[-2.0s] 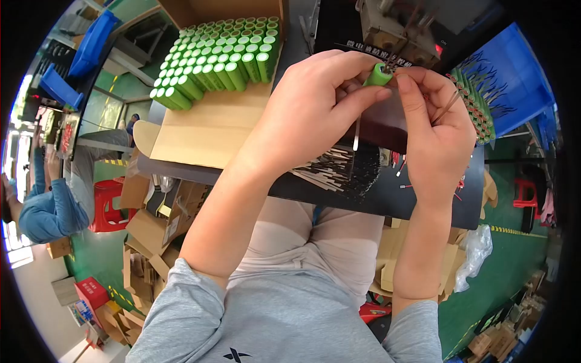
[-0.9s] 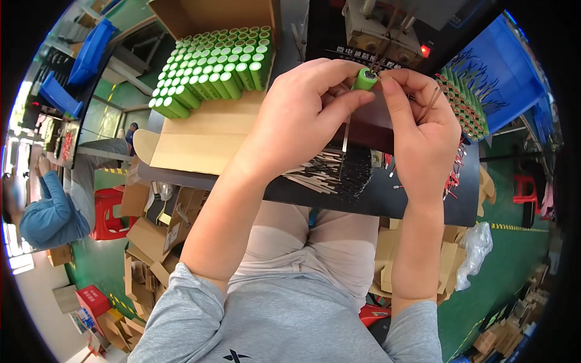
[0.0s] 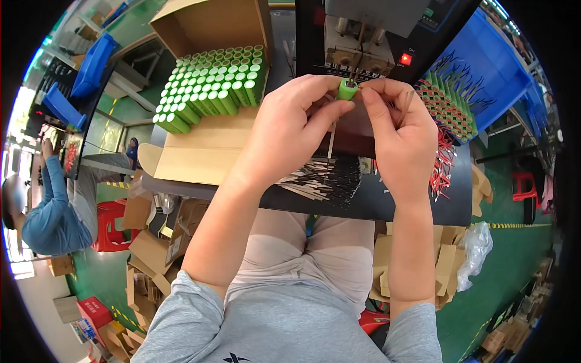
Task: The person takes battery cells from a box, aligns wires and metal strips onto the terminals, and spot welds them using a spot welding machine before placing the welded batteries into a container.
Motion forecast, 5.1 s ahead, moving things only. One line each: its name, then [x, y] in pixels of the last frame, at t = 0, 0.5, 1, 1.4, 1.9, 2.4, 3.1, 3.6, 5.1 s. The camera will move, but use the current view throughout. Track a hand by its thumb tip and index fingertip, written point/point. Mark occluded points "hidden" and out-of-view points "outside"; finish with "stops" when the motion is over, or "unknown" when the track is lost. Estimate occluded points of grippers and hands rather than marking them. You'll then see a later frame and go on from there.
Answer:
green battery cell: [347, 89] [347, 90] [346, 93] [347, 90] [347, 90] [347, 93] [351, 112] [346, 202] [351, 238]
metal strip with black wire: [331, 142] [330, 143] [329, 145] [330, 144] [330, 145] [329, 145] [329, 162] hidden [324, 281]
short red wire: hidden hidden hidden hidden hidden [359, 89] [366, 110] [361, 204] [369, 240]
left hand: [342, 105]/[339, 84] [341, 105]/[338, 86] [340, 108]/[338, 88] [341, 105]/[339, 86] [340, 105]/[340, 86] [338, 107]/[339, 87] [343, 120]/[351, 101] [330, 204]/[347, 182] [345, 245]/[357, 224]
right hand: [368, 92]/[367, 89] [366, 92]/[366, 90] [364, 92]/[364, 91] [365, 91]/[367, 89] [364, 91]/[365, 87] [362, 94]/[364, 90] [372, 115]/[373, 112] [365, 201]/[372, 197] [371, 236]/[378, 235]

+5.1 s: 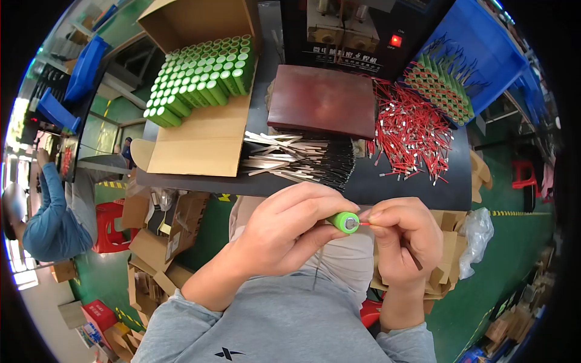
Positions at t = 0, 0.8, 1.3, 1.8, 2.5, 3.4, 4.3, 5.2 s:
green battery cell: [345, 221] [467, 135] [472, 105] hidden hidden hidden hidden hidden
green battery cell: hidden hidden hidden hidden [210, 91] [331, 73] stops
metal strip with black wire: hidden hidden hidden hidden hidden [342, 69] [343, 69] [365, 75]
short red wire: [364, 223] [481, 159] hidden hidden hidden hidden hidden hidden
left hand: [339, 230]/[350, 206] [341, 237]/[352, 232] [341, 256]/[346, 253] [256, 219]/[271, 211] [214, 113]/[205, 87] [329, 87]/[328, 65] [327, 89]/[326, 66] [332, 88]/[328, 69]
right hand: [366, 218]/[373, 217] [473, 152]/[476, 146] [469, 111]/[478, 105] [444, 152]/[445, 145] [379, 124]/[363, 127] [351, 62]/[352, 90] [349, 64]/[350, 92] [398, 135]/[401, 136]

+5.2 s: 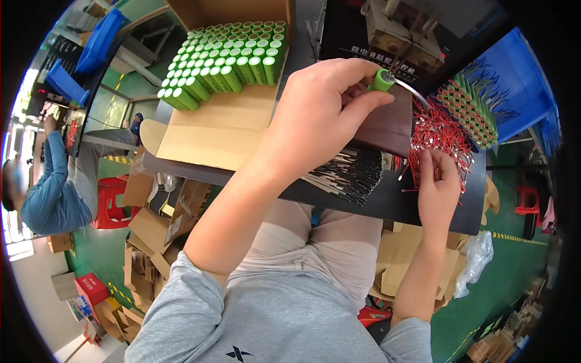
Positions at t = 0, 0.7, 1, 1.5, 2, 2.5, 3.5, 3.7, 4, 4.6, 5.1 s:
green battery cell: [381, 82] [381, 134] [358, 107] [379, 86] [380, 86] [383, 83] [381, 84] [394, 117] [415, 227] [500, 132] hidden
metal strip with black wire: [413, 92] [417, 151] [382, 137] [367, 144] [363, 140] [360, 139] [357, 139] [362, 182] [368, 276] hidden hidden
short red wire: hidden hidden hidden [430, 155] [408, 94] [397, 80] [395, 81] [412, 119] [454, 222] hidden hidden
left hand: [377, 98]/[375, 76] [371, 143]/[388, 109] [347, 127]/[366, 83] [381, 105]/[380, 80] [382, 104]/[378, 83] [380, 100]/[375, 74] [378, 102]/[376, 78] [388, 141]/[393, 115] [408, 215]/[413, 210] [383, 213]/[389, 209] [379, 219]/[384, 210]
right hand: [426, 153]/[428, 154] [422, 158]/[426, 160] [424, 161]/[430, 155] [431, 160]/[434, 159] [420, 103]/[419, 93] [403, 85]/[400, 78] [403, 88]/[400, 82] [412, 126]/[412, 106] [434, 213]/[445, 188] [498, 141]/[505, 138] [506, 144]/[508, 138]

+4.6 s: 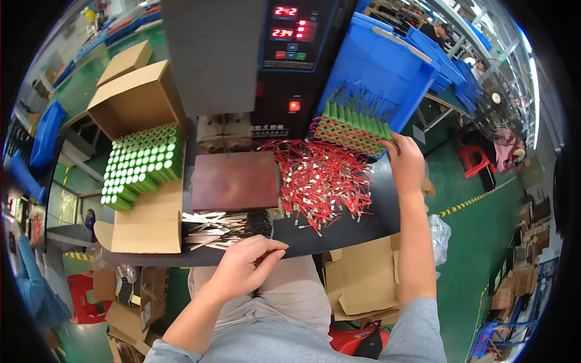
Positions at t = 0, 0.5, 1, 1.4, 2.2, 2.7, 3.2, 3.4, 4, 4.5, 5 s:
green battery cell: hidden [116, 206] [118, 202] [143, 205] [233, 160] [234, 160] [228, 172] [199, 184] [233, 165] stops
metal strip with black wire: hidden hidden hidden hidden [241, 158] [241, 157] [258, 168] [229, 191] [234, 207] stops
short red wire: hidden hidden hidden hidden hidden hidden hidden hidden [311, 198] [266, 153] [238, 155]
left hand: [280, 253]/[284, 248] [273, 259]/[276, 251] [127, 216]/[112, 193] [141, 206]/[133, 201] [232, 174]/[229, 153] [234, 174]/[230, 155] [228, 185]/[227, 166] [204, 192]/[205, 168] [237, 177]/[234, 164] [237, 177]/[233, 161] [237, 175]/[230, 156]
right hand: [386, 142]/[393, 135] [396, 139]/[397, 133] [337, 193]/[314, 202] [268, 171]/[257, 184] [239, 150]/[239, 166] [240, 151]/[241, 166] [287, 154]/[276, 172] [314, 190]/[318, 182] [313, 201]/[315, 197] [260, 162]/[260, 150] [241, 157]/[242, 153]

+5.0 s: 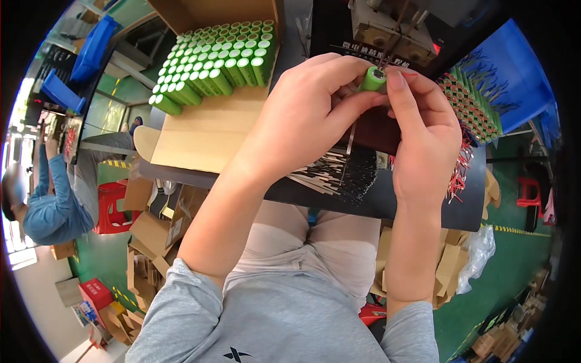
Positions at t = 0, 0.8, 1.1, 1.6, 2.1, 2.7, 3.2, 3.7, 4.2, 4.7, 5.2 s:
green battery cell: [373, 79] [371, 79] [372, 80] [396, 214] [466, 72] hidden hidden hidden hidden hidden hidden
metal strip with black wire: [350, 141] [348, 138] [347, 139] [346, 258] hidden hidden hidden hidden hidden hidden hidden
short red wire: [387, 72] [402, 76] [388, 73] [432, 207] hidden hidden hidden hidden hidden hidden hidden
bundle of metal strips with black wires: hidden hidden hidden hidden hidden hidden [329, 161] [339, 166] [351, 181] [372, 205] [381, 195]
left hand: [372, 99]/[367, 70] [368, 97]/[364, 72] [367, 98]/[365, 73] [387, 212]/[400, 191] [352, 197]/[358, 190] [346, 216]/[347, 210] [327, 218]/[334, 192] [324, 191]/[338, 178] [351, 169]/[378, 184] [371, 179]/[389, 197] [394, 208]/[409, 224]
right hand: [395, 77]/[390, 73] [392, 78]/[388, 72] [394, 80]/[391, 73] [419, 202]/[425, 174] [463, 80]/[473, 82] [378, 190]/[382, 167] [349, 181]/[352, 158] [374, 186]/[372, 165] [378, 208]/[374, 186] [385, 248]/[408, 219] [437, 236]/[409, 207]

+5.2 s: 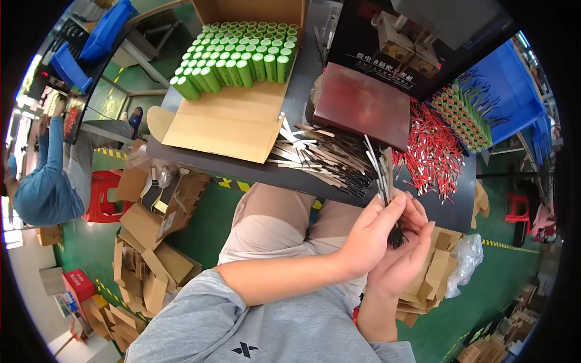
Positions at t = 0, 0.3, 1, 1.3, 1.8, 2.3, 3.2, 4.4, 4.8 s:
bundle of metal strips with black wires: [386, 186] [387, 207] [386, 257] [368, 258] [352, 254] [343, 233] [379, 216] [413, 205] [448, 191]
left hand: [399, 196]/[412, 211] [410, 246]/[414, 242] [381, 245]/[393, 239] [387, 251]/[395, 246] [387, 243]/[368, 254] [363, 256]/[368, 254] [359, 237]/[352, 258] [190, 98]/[172, 72] [190, 106]/[182, 98]
right hand: [435, 225]/[410, 199] [419, 208]/[402, 209] [388, 200]/[377, 202] [388, 197]/[375, 207] [387, 200]/[371, 213] [363, 242]/[346, 206] [366, 206]/[331, 214] [412, 195]/[397, 193] [429, 173]/[416, 177]

